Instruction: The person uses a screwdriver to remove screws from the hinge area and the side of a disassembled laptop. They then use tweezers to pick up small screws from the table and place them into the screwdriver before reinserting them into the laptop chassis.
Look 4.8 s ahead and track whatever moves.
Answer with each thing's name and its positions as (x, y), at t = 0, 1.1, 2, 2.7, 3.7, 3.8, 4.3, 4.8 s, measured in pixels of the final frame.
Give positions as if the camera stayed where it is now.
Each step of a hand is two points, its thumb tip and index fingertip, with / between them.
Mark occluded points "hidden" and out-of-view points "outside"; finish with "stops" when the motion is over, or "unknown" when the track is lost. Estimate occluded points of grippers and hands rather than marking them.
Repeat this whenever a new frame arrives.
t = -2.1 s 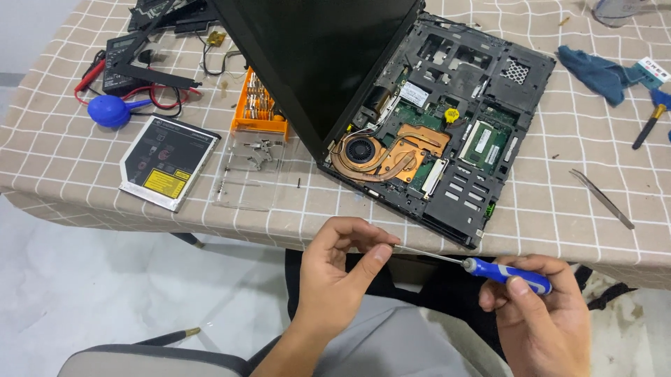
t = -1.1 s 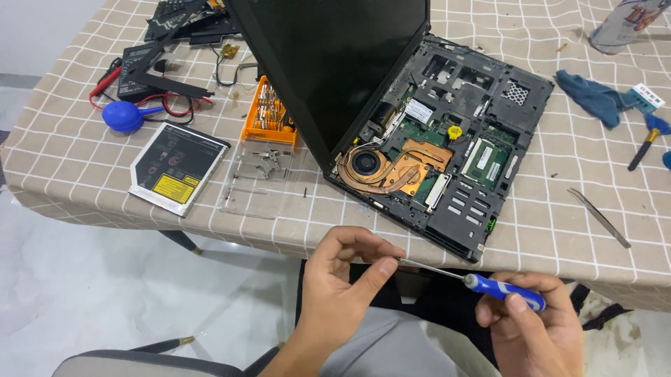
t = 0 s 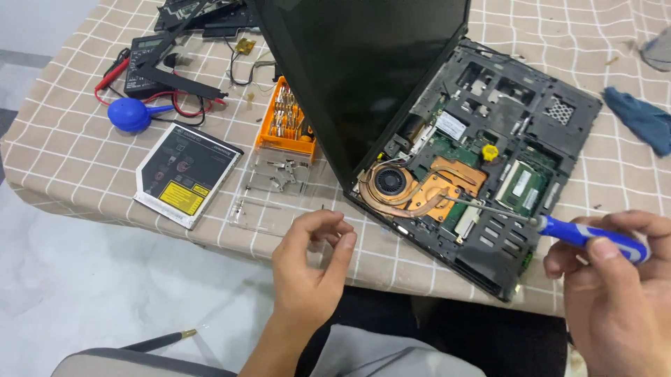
blue and grey screwdriver: (568, 231) (455, 180) (448, 182) (428, 179) (377, 173) (382, 172) (376, 163) (363, 134)
left hand: (348, 237)/(339, 217) (348, 200)/(346, 197) (350, 203)/(347, 197) (350, 205)/(347, 198) (350, 204)/(344, 192) (351, 205)/(344, 191) (349, 210)/(349, 194) (348, 212)/(347, 200)
right hand: (595, 244)/(618, 221) (453, 186)/(490, 130) (444, 192)/(478, 136) (415, 189)/(429, 153) (400, 192)/(375, 140) (408, 190)/(383, 138) (372, 185)/(385, 130) (380, 147)/(386, 107)

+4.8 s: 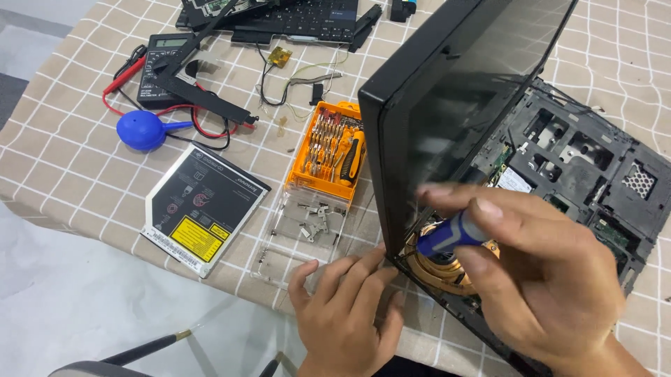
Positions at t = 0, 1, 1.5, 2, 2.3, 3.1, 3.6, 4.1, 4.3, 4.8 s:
blue and grey screwdriver: (442, 237) (439, 238) (449, 245) (458, 241) (460, 243) (441, 250) (443, 251) (456, 249) (459, 231) (459, 238)
right hand: (461, 254)/(484, 215) (464, 252)/(493, 235) (451, 247)/(505, 242) (464, 256)/(510, 245) (441, 240)/(489, 238) (462, 258)/(477, 233) (484, 249)/(467, 233) (479, 268)/(491, 229) (504, 239)/(491, 212) (477, 257)/(509, 208)

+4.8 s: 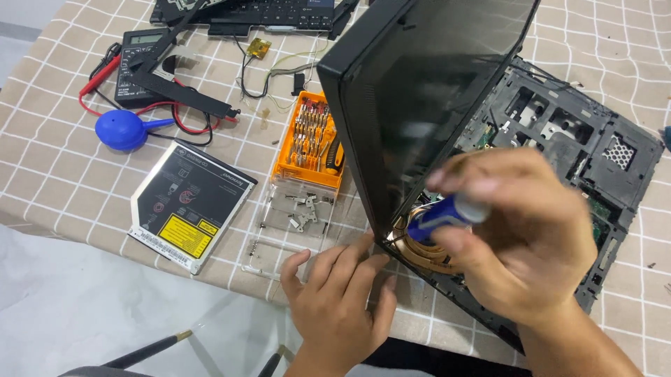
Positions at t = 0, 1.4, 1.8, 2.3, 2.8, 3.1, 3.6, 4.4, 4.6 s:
blue and grey screwdriver: (436, 218) (454, 206) (504, 217) (567, 281) (633, 305) (654, 307) outside (666, 375) outside
left hand: (385, 274)/(382, 263) (387, 275)/(382, 263) (393, 277)/(384, 262) (429, 305)/(410, 273) (504, 321)/(495, 306) (533, 319)/(528, 317) (515, 369)/(509, 362) (563, 350)/(557, 337) (589, 346)/(584, 311)
right hand: (455, 236)/(483, 186) (493, 207)/(513, 170) (568, 228)/(601, 178) outside outside outside outside outside outside

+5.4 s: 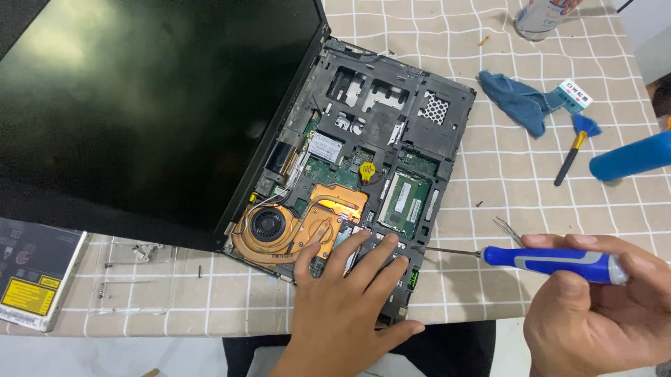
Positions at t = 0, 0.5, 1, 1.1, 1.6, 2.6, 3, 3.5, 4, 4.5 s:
blue and grey screwdriver: (524, 260) (511, 260) (487, 242) (485, 240) (517, 227) (558, 205) stops
curved metal tweezers: (512, 234) (512, 234) (512, 234) (512, 234) (512, 234) (512, 234) (475, 222) (425, 206) (419, 216) (437, 227)
left hand: (422, 325)/(403, 264) (417, 317)/(405, 257) (412, 312)/(411, 255) (412, 313)/(411, 255) (419, 314)/(410, 258) (430, 314)/(412, 262) (428, 293)/(415, 254) (412, 265)/(411, 252) (411, 267)/(410, 248) (420, 288)/(409, 254)
right hand: (562, 257)/(626, 250) (543, 263)/(611, 255) (506, 257)/(562, 233) (503, 254)/(556, 228) (548, 236)/(610, 217) (551, 244)/(567, 232) (522, 229)/(521, 224) (467, 238)/(427, 202) (450, 223)/(430, 215) (458, 233)/(452, 225)

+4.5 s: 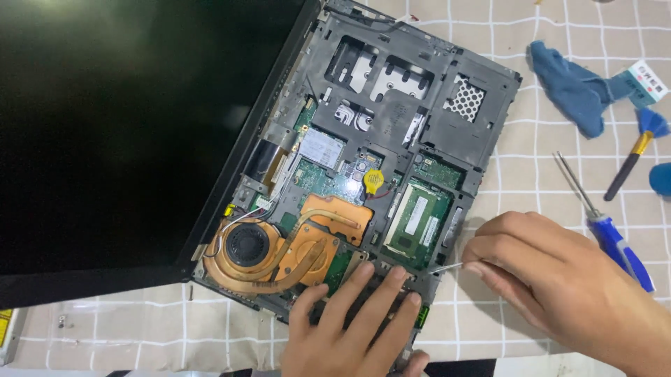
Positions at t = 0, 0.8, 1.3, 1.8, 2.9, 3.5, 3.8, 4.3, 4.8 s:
blue and grey screwdriver: (602, 224) (602, 224) (602, 224) (602, 224) (616, 229) (566, 326) (562, 326) (559, 357) (548, 376)
curved metal tweezers: (453, 267) (441, 294) (443, 307) (458, 333) outside stops
left hand: (426, 354)/(414, 299) (419, 365)/(408, 307) (416, 366)/(416, 301) (413, 368)/(418, 307) (418, 361)/(421, 304) stops
right hand: (478, 271)/(470, 258) (465, 273)/(468, 287) (462, 276)/(461, 284) (471, 280)/(469, 286) (637, 264)/(653, 248) (583, 348)/(605, 323) (580, 348)/(602, 324) outside/(586, 363) outside

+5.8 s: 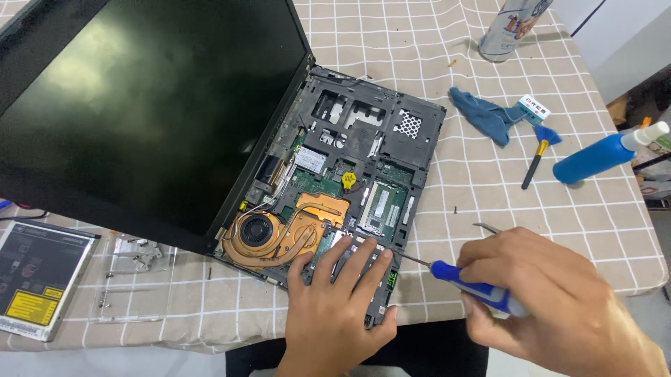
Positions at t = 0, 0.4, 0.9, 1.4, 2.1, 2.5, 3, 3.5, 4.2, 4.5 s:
blue and grey screwdriver: (463, 280) (461, 265) (450, 233) (439, 232) (417, 234) (431, 222) (433, 231) (440, 236) (432, 224) (434, 223)
left hand: (391, 308)/(388, 256) (392, 305)/(388, 256) (391, 308)/(389, 259) (392, 306)/(389, 257) (391, 306)/(389, 255) (392, 305)/(389, 255) (392, 305)/(390, 256) (393, 303)/(389, 255) (392, 305)/(362, 275) (392, 308)/(374, 262)
right hand: (458, 293)/(468, 281) (456, 283)/(466, 248) (439, 251)/(476, 199) (444, 249)/(472, 211) (430, 245)/(437, 213) (439, 235)/(469, 204) (457, 244)/(472, 223) (449, 258)/(478, 221) (448, 235)/(473, 219) (449, 232)/(481, 218)

